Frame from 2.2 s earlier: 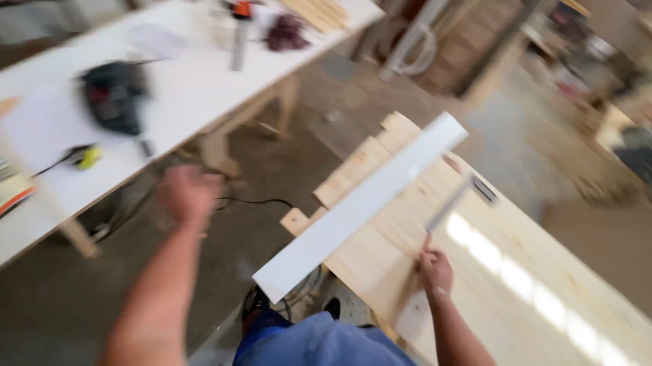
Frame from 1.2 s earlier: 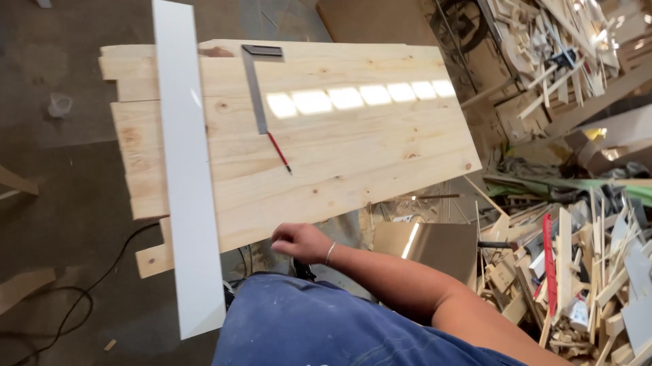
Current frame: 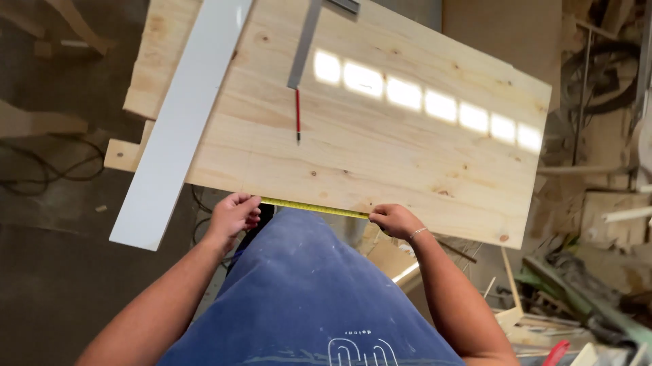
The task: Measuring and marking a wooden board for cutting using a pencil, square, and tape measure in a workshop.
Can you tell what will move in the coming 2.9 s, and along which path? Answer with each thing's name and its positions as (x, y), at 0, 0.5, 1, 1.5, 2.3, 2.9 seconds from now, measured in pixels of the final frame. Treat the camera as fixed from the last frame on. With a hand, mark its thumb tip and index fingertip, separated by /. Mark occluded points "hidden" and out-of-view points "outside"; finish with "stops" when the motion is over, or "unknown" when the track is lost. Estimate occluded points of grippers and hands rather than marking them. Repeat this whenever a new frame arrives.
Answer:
yellow and black tape measure: (314, 208) (303, 202) stops
left hand: (259, 199)/(253, 202) (257, 188)/(252, 196) (247, 193)/(245, 192) (245, 190)/(242, 192) stops
right hand: (368, 221)/(374, 227) (361, 218)/(365, 223) (361, 218)/(364, 222) (357, 216)/(362, 222) stops

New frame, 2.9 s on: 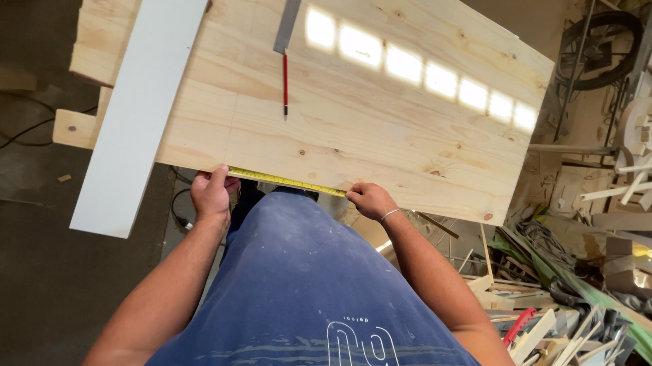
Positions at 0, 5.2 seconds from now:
yellow and black tape measure: (289, 182) (401, 205)
right hand: (347, 196)/(348, 201) (504, 231)/(499, 228)

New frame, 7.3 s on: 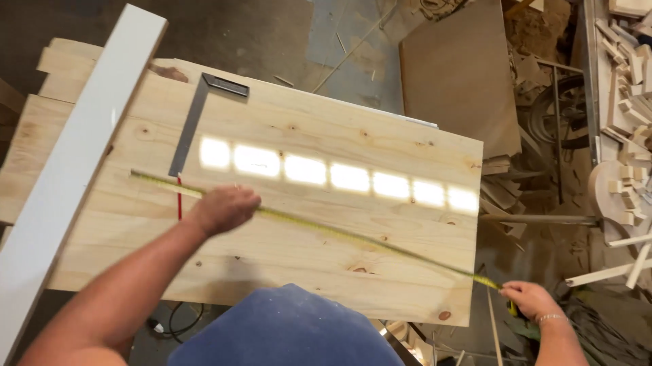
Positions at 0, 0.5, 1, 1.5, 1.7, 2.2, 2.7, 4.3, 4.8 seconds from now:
yellow and black tape measure: (341, 233) (340, 134) (350, 115) (348, 114) (347, 116) (347, 116) (346, 115) (361, 123) (366, 120)
left hand: (253, 209)/(249, 211) (264, 104)/(271, 104) (272, 98)/(268, 86) (280, 95)/(270, 84) (273, 96)/(269, 92) stops
right hand: (503, 291)/(502, 290) (500, 202)/(500, 202) (488, 161)/(488, 165) (485, 156)/(485, 158) (483, 158)/(483, 159) (483, 158)/(485, 159) (484, 156)/(486, 159) (476, 147)/(477, 147) (486, 143)/(487, 147)

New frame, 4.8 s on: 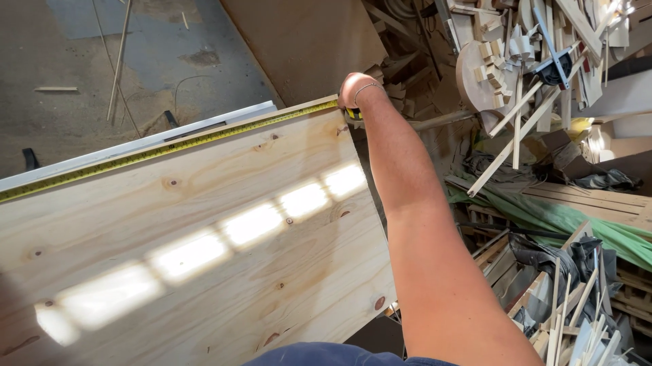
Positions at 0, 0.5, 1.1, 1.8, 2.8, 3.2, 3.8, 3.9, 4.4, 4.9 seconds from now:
yellow and black tape measure: (183, 145) (119, 171) (138, 199) outside outside outside outside outside outside outside
right hand: (347, 103)/(352, 103) (344, 108)/(353, 106) (295, 194)/(300, 196) outside outside outside outside outside outside outside

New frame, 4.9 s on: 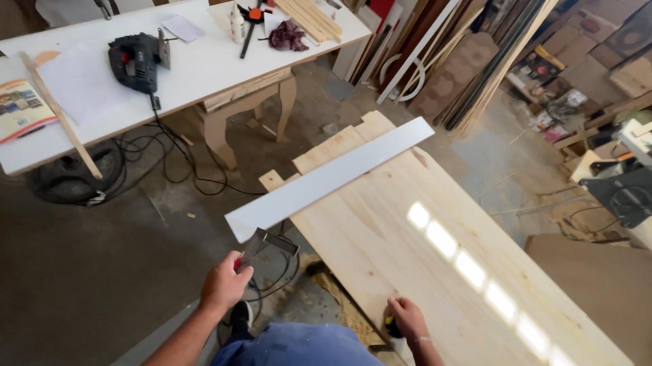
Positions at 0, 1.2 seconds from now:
yellow and black tape measure: (392, 324) (319, 253)
metal try square: (257, 242) (109, 122)
left hand: (249, 269)/(242, 270) (81, 114)/(85, 116)
right hand: (390, 301)/(391, 312) (329, 234)/(325, 243)

